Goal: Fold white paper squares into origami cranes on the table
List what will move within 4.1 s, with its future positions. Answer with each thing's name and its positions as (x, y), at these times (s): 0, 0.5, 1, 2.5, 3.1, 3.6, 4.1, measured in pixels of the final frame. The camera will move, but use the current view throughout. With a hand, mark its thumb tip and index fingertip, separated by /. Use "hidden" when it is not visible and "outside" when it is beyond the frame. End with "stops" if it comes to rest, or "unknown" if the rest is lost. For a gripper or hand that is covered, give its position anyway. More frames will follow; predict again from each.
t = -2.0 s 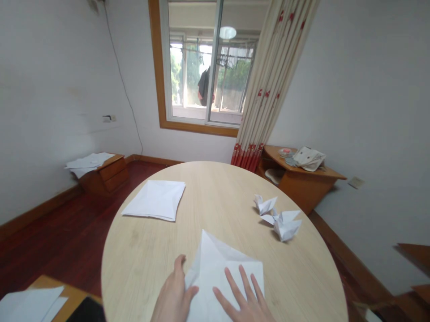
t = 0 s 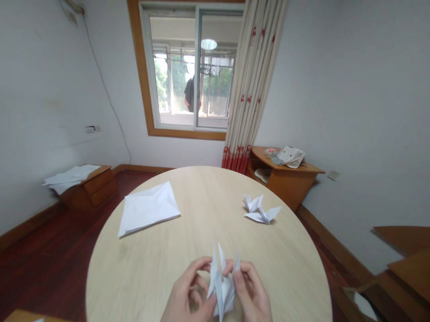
white origami paper crane: (222, 284) (207, 290) (197, 287) (215, 274) (214, 278) (222, 286) (207, 280)
left hand: (214, 292)/(215, 260) (197, 275)/(205, 278) (189, 261)/(180, 259) (208, 294)/(212, 279) (204, 282)/(206, 270) (206, 308)/outside (199, 280)/(204, 273)
right hand: (236, 270)/(226, 276) (226, 276)/(213, 280) (206, 286)/(198, 279) (221, 277)/(224, 273) (216, 279)/(215, 290) (234, 269)/(228, 275) (221, 272)/(236, 253)

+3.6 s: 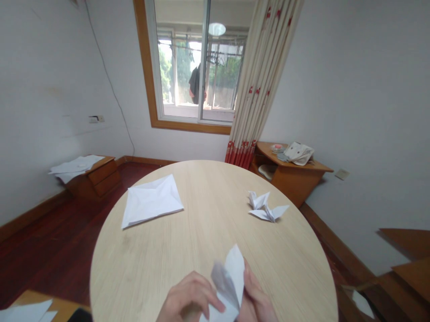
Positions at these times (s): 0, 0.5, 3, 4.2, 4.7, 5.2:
white origami paper crane: (228, 286) (211, 277) (215, 288) (217, 296) (211, 271) (195, 262)
left hand: (212, 311)/outside (204, 278)/(208, 271) (213, 302)/(212, 290) unknown
right hand: (241, 270)/(234, 275) (226, 271)/(241, 251) (222, 298)/(220, 302) (225, 285)/(220, 287) unknown

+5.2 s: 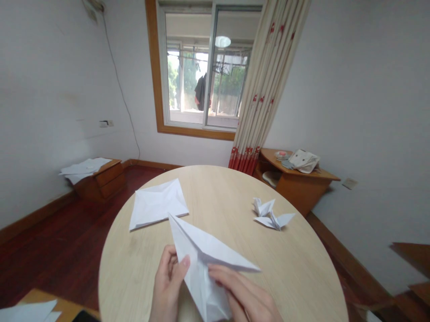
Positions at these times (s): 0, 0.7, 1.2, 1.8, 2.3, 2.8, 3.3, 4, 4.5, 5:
white origami paper crane: (204, 266) (160, 201) (162, 206) stops
white origami paper crane: (275, 221) (275, 221) (275, 221) (268, 253) (232, 290) (222, 289) (226, 286) (226, 284) (229, 290) (216, 309)
left hand: (190, 258)/(185, 260) (151, 194)/(148, 184) (154, 198)/(149, 186) (231, 269)/(234, 264) (229, 301)/(228, 293) (213, 289)/(217, 277) (219, 304)/(218, 291) (214, 289)/(216, 275) (212, 289)/(215, 288) (209, 300)/(208, 303)
right hand: (223, 288)/(204, 275) (148, 218)/(159, 190) (217, 197)/(214, 187) (277, 240)/(275, 251) (242, 274)/(236, 287) (236, 297)/(225, 259) (222, 283)/(218, 278) (226, 294)/(229, 288) (241, 286)/(240, 272) (223, 287)/(225, 282)

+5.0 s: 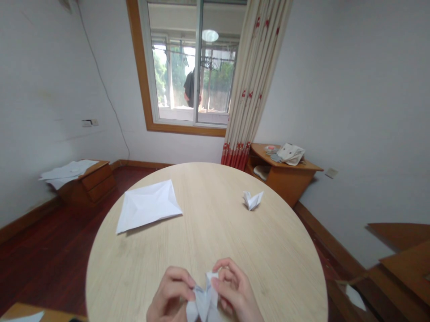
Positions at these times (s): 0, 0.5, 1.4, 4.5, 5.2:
white origami paper crane: (204, 301) (212, 276) (215, 277) (215, 287) (213, 294)
left hand: (196, 293)/(195, 296) (192, 277)/(195, 277) (219, 310)/(208, 297) (205, 288)/(200, 297) (201, 285)/(205, 285)
right hand: (212, 279)/(215, 274) (223, 269)/(216, 291) (225, 271)/(221, 276) (230, 284)/(232, 256) (237, 263)/(218, 274)

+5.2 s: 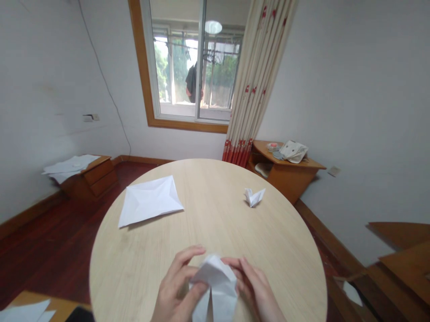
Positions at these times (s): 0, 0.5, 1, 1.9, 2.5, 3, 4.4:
white origami paper crane: (214, 288) (197, 257) (152, 205) (151, 206) (150, 202) stops
white origami paper crane: (254, 198) (254, 198) (254, 198) (254, 198) (255, 195) (222, 279) (213, 284)
left hand: (202, 278)/(206, 279) (193, 238)/(189, 245) (154, 196)/(151, 200) (137, 207)/(145, 197) (170, 203)/(179, 194) (213, 269)/(214, 255) (205, 281)/(202, 267)

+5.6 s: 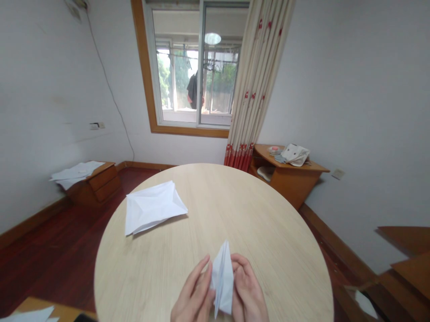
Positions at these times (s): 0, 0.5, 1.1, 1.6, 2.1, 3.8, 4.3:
white origami paper crane: (222, 279) (222, 285) (230, 295) (217, 284) (222, 274) (212, 295) (216, 304)
right hand: (235, 271)/(229, 259) (228, 265)/(224, 258) (226, 268)/(221, 260) (227, 288)/(216, 275) (223, 286)/(216, 298) unknown

